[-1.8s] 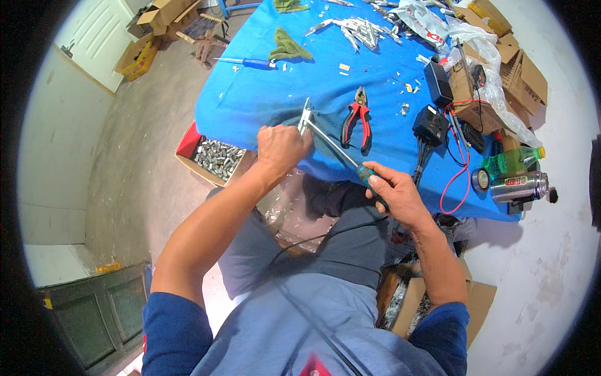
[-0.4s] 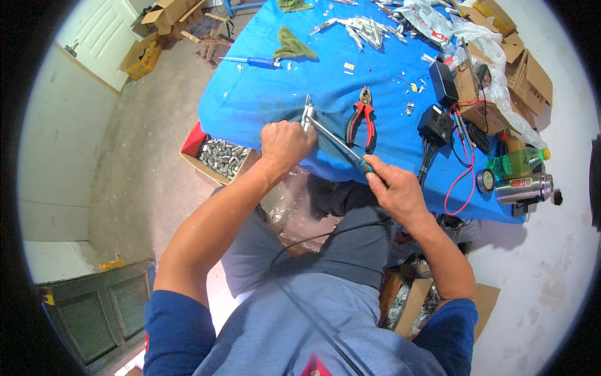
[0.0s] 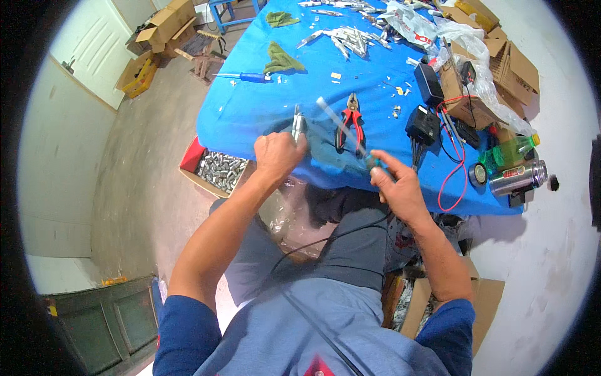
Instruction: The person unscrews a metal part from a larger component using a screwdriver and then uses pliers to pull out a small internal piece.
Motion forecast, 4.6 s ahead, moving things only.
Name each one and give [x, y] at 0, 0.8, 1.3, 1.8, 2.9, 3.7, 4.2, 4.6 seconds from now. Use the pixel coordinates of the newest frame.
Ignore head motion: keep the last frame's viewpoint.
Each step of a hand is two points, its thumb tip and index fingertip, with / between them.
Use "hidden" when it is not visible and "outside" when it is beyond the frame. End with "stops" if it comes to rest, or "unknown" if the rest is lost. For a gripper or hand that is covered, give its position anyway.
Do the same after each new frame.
teal-handled screwdriver: [359, 146] [305, 167] [305, 161] [291, 161] [365, 163] [356, 175] [355, 170] [354, 165]
slim silver metal component: [298, 126] [286, 160] [291, 167] [298, 179] [304, 150] [310, 147] stops
left hand: [305, 136]/[287, 148] [289, 170]/[298, 193] [291, 168]/[303, 190] [275, 162]/[279, 179] [286, 155]/[287, 177] [294, 156]/[291, 174] stops
right hand: [370, 174]/[374, 153] [299, 196]/[302, 191] [308, 200]/[313, 184] [330, 186]/[321, 167] [389, 194]/[388, 170] [385, 202]/[379, 181] [384, 194]/[373, 174] [384, 187]/[371, 169]

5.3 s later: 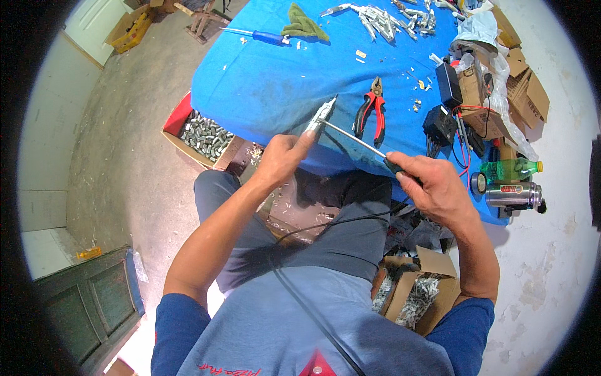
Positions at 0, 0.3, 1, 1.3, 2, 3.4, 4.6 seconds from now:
teal-handled screwdriver: [373, 149] [371, 159] [371, 153] [370, 148] [361, 163] [327, 109] [295, 98]
slim silver metal component: [319, 118] [319, 115] [316, 114] [316, 114] [312, 119] [316, 133] [303, 117]
left hand: [312, 133]/[298, 159] [309, 132]/[298, 156] [304, 128]/[301, 152] [307, 132]/[301, 156] [307, 134]/[293, 156] [320, 149]/[306, 160] [291, 108]/[274, 108]
right hand: [402, 177]/[393, 156] [399, 173]/[386, 165] [394, 182]/[390, 162] [397, 175]/[389, 154] [387, 180]/[375, 172] [320, 144]/[331, 140] [333, 121]/[324, 99]

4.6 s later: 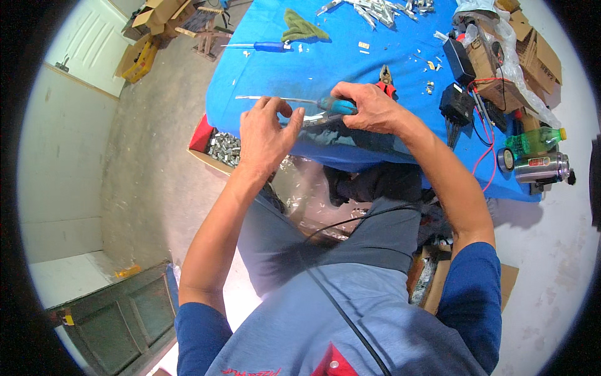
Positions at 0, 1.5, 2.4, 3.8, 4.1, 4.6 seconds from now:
teal-handled screwdriver: [306, 101] [374, 151] [378, 141] stops
slim silver metal component: [316, 118] [318, 105] [323, 100] [327, 93] [325, 91] [321, 100]
left hand: [302, 112]/[286, 114] [320, 119]/[299, 124] [321, 114]/[298, 116] [330, 115]/[313, 122] [329, 114]/[312, 122] [320, 114]/[306, 121]
right hand: [346, 117]/[335, 97] [402, 178]/[394, 160] [406, 160]/[395, 147] [399, 164]/[390, 148] [397, 164]/[390, 141] [405, 157]/[394, 147]

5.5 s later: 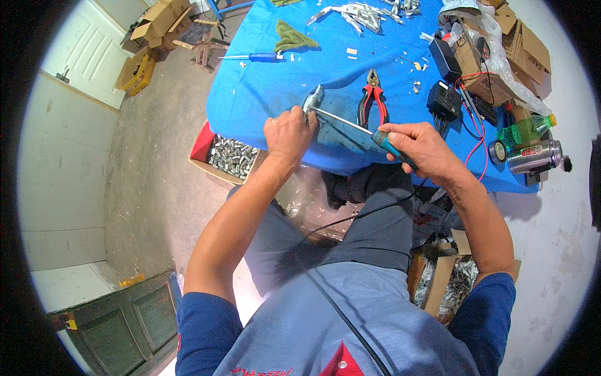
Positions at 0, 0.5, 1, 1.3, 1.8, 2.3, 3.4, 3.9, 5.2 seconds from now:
teal-handled screwdriver: [363, 130] [364, 129] [360, 128] [358, 125] [365, 119] [363, 123] [363, 135] [353, 138] [357, 146]
right hand: [391, 136]/[381, 135] [383, 138]/[376, 131] [379, 139]/[372, 131] [383, 146]/[372, 126] [389, 123]/[381, 120] [389, 141]/[379, 124] [385, 157]/[374, 133] [377, 160]/[368, 137] [381, 167]/[372, 150]

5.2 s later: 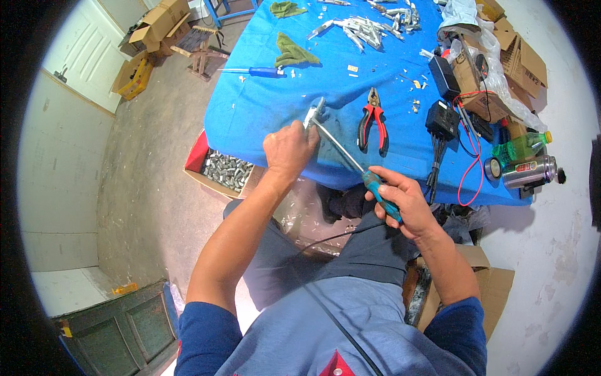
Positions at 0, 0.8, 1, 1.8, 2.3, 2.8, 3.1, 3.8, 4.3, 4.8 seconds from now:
teal-handled screwdriver: [357, 166] [357, 169] [356, 168] [355, 154] [349, 148] [359, 160] [352, 159] stops
right hand: [381, 189]/[371, 171] [381, 189]/[371, 172] [380, 186]/[367, 171] [376, 170]/[368, 158] [365, 174]/[360, 155] [381, 175]/[371, 162] [372, 172]/[361, 160] [374, 177]/[364, 164] stops

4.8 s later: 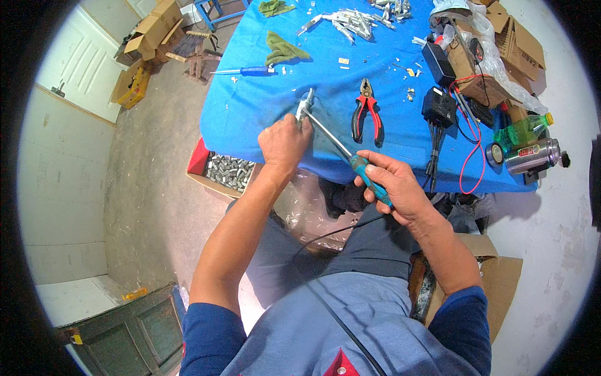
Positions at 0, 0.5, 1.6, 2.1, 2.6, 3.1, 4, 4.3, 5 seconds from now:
teal-handled screwdriver: [347, 154] [343, 149] [353, 129] [363, 116] [364, 103] [357, 119] [357, 121] [386, 103] [376, 103]
slim silver metal component: [303, 107] [302, 105] [301, 104] [304, 106] [305, 108] [301, 107] [303, 105] [300, 104] [317, 154]
left hand: [307, 119]/[291, 129] [306, 118]/[292, 128] [305, 115]/[292, 124] [306, 119]/[292, 129] [309, 122]/[295, 131] [306, 120]/[290, 130] [306, 118]/[292, 128] [306, 117]/[292, 130] [319, 174]/[304, 182]
right hand: [368, 168]/[358, 157] [363, 164]/[356, 152] [371, 139]/[362, 128] [389, 136]/[376, 117] [387, 106]/[375, 105] [379, 135]/[369, 121] [374, 127]/[366, 122] [395, 120]/[395, 100] [305, 154]/[310, 147]

